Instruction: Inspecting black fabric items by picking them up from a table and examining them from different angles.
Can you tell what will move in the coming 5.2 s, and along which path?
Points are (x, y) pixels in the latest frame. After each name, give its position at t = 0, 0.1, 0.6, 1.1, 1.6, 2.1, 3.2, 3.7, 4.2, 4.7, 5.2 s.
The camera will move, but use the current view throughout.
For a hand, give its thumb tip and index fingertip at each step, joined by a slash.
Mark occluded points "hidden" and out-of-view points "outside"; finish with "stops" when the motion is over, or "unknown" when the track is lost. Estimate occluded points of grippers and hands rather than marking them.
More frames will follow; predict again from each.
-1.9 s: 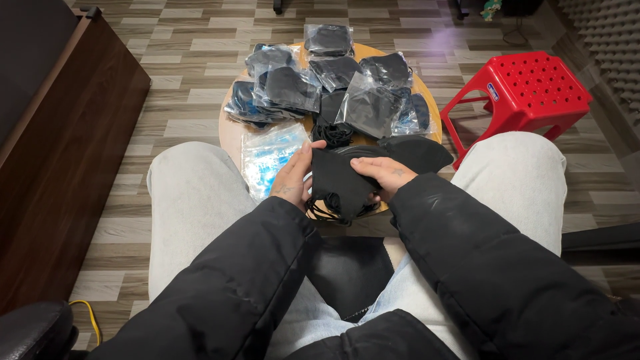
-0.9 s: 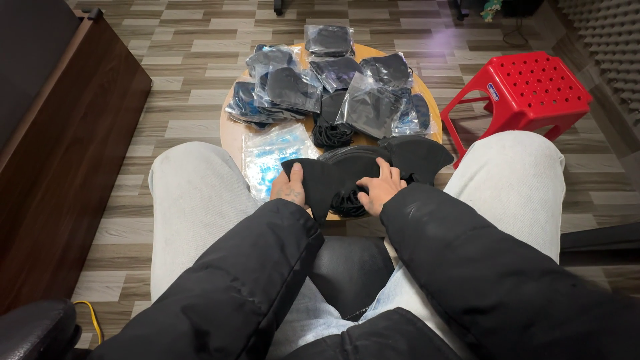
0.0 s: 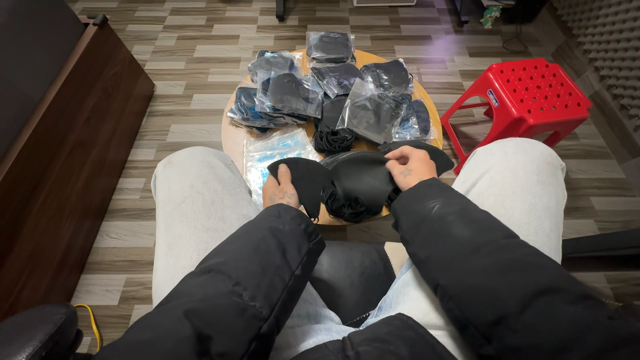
stack of black fabric masks: (303, 182) (303, 182) (328, 191) (342, 190) (342, 184) (331, 187) (323, 185) (320, 183) (308, 176) (329, 186) (344, 187)
black fabric mask: (362, 180) (356, 182) (341, 189) hidden hidden hidden hidden hidden hidden hidden hidden
black fabric mask: hidden hidden hidden hidden hidden hidden (361, 173) (360, 174) (340, 186) (340, 187) hidden
left hand: (280, 169)/(275, 173) (283, 169)/(278, 174) (332, 163)/(330, 171) (326, 159)/(319, 170) (304, 144)/(322, 144) (320, 175)/(314, 183) (313, 173)/(304, 180) (311, 172)/(303, 179) (298, 169)/(295, 177) (325, 158)/(322, 176) (333, 148)/(331, 158)
right hand: (389, 163)/(385, 158) (376, 169)/(373, 162) (353, 176)/(358, 170) (354, 166)/(355, 176) (353, 162)/(355, 178) (356, 166)/(358, 179) (362, 194)/(364, 189) (381, 171)/(384, 162) (364, 185)/(360, 177) (353, 181)/(361, 178) (353, 167)/(353, 177)

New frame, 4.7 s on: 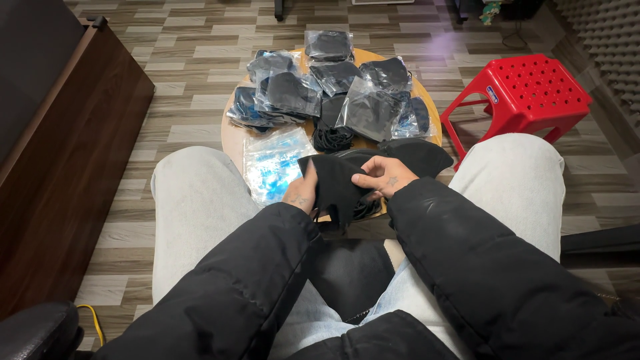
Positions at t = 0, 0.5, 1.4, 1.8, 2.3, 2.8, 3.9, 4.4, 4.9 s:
stack of black fabric masks: (328, 184) (342, 185) (341, 185) (318, 180) (320, 181) (320, 182) (322, 180) (336, 184) (341, 183)
black fabric mask: hidden hidden hidden hidden (359, 169) (358, 172) (338, 183) hidden hidden
left hand: (322, 156)/(321, 174) (331, 145)/(329, 156) (332, 166)/(330, 172) (304, 170)/(292, 174) (307, 169)/(294, 173) (307, 170)/(295, 174) (319, 167)/(317, 169) (322, 156)/(314, 170) (300, 147)/(319, 143)
right hand: (352, 179)/(359, 176) (352, 165)/(351, 174) (344, 160)/(347, 171) (358, 186)/(359, 179) (362, 195)/(362, 185) (377, 175)/(379, 168) (357, 171)/(361, 170) (355, 165)/(362, 165) (354, 159)/(351, 171)

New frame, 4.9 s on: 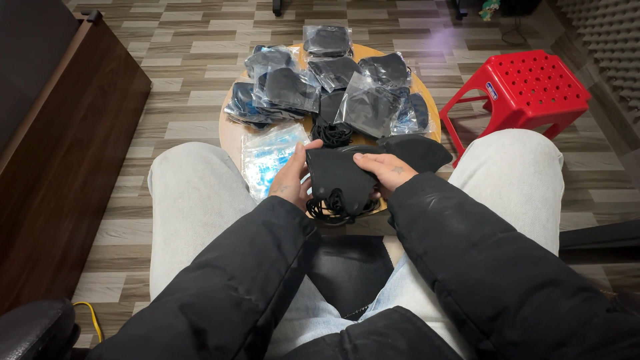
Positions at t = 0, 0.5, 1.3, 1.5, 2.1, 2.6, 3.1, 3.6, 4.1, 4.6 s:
stack of black fabric masks: (340, 180) (340, 181) (323, 181) (322, 182) (306, 173) (323, 182) (336, 183) (337, 177) (318, 174) (321, 179)
black fabric mask: hidden hidden hidden (359, 169) (366, 173) (334, 184) hidden hidden hidden hidden
left hand: (299, 143)/(318, 139) (325, 153)/(326, 163) (309, 169)/(297, 175) (311, 168)/(298, 174) (289, 159)/(282, 167) (323, 165)/(316, 167) (324, 152)/(317, 167) (306, 138)/(317, 142) (305, 168)/(299, 176) (305, 173)/(297, 181)
right hand: (353, 156)/(351, 167) (349, 156)/(347, 170) (361, 193)/(361, 185) (363, 189)/(367, 181) (391, 156)/(390, 154) (350, 167)/(356, 164) (348, 163)/(352, 168) (349, 156)/(350, 168) (357, 182)/(360, 179) (362, 187)/(367, 178)

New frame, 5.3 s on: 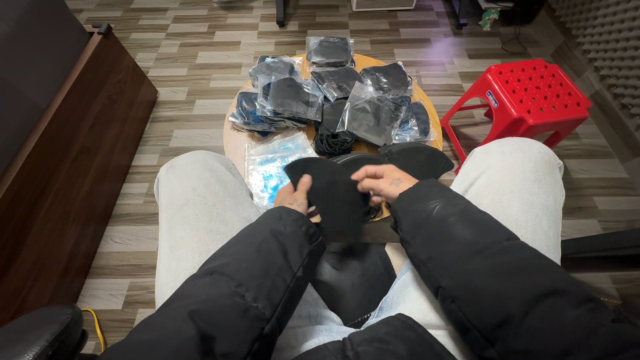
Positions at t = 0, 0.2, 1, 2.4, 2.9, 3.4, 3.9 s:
stack of black fabric masks: (316, 180) (327, 188) (342, 186) (319, 185) stops
left hand: (307, 171)/(299, 178) (322, 179)/(320, 178) (328, 154)/(327, 165) (302, 177)/(288, 183) stops
right hand: (361, 188)/(353, 181) (358, 177)/(360, 173) (355, 165)/(355, 174) (363, 201)/(363, 193) (366, 187)/(367, 181) (380, 175)/(383, 164) (386, 157)/(389, 154)

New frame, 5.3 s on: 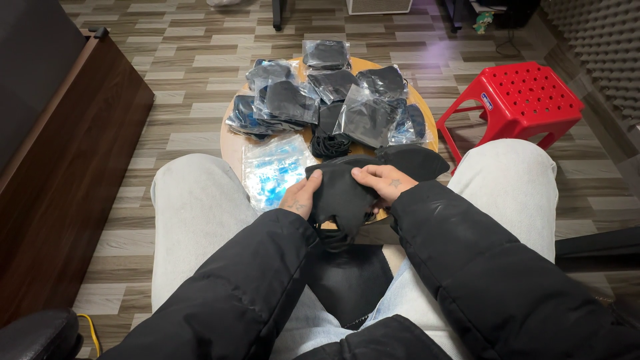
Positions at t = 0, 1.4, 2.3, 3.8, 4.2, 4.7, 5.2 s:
stack of black fabric masks: (339, 195) (320, 185) (325, 188) (341, 189) stops
left hand: (321, 172)/(311, 177) (310, 174)/(293, 177) (316, 176)/(300, 179) (330, 166)/(322, 174) (309, 150)/(319, 144) (306, 151)/(320, 149) (316, 164)/(316, 158)
right hand: (352, 171)/(355, 185) (361, 195)/(361, 191) (376, 179)/(381, 170) (355, 167)/(361, 167) (352, 158)/(351, 170) (353, 161)/(355, 173) (349, 163)/(350, 175)

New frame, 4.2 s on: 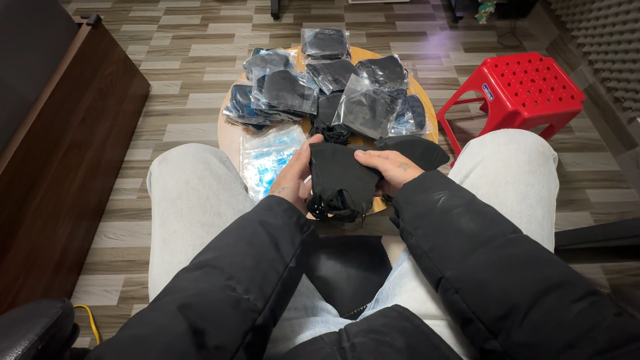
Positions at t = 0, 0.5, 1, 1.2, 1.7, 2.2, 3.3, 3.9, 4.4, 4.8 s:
stack of black fabric masks: (342, 177) (341, 180) (340, 180) (337, 182) (332, 179) (322, 178) (322, 178) (321, 179) (308, 171) (325, 183)
black fabric mask: hidden hidden hidden hidden hidden hidden (361, 164) (360, 165) (375, 178) (343, 180)
left hand: (308, 142)/(318, 136) (304, 143)/(319, 141) (315, 157)/(315, 150) (314, 157)/(313, 154) (323, 173)/(312, 178) (315, 168)/(295, 171) (314, 168)/(292, 172) (315, 168)/(294, 172) (297, 163)/(283, 169) (324, 168)/(319, 175)
right hand: (352, 150)/(350, 162) (352, 153)/(354, 166) (349, 155)/(349, 168) (347, 158)/(348, 171) (352, 157)/(352, 169) (359, 189)/(361, 185) (361, 185)/(366, 178) (372, 174)/(382, 168) (390, 158)/(388, 157) (358, 165)/(363, 163)

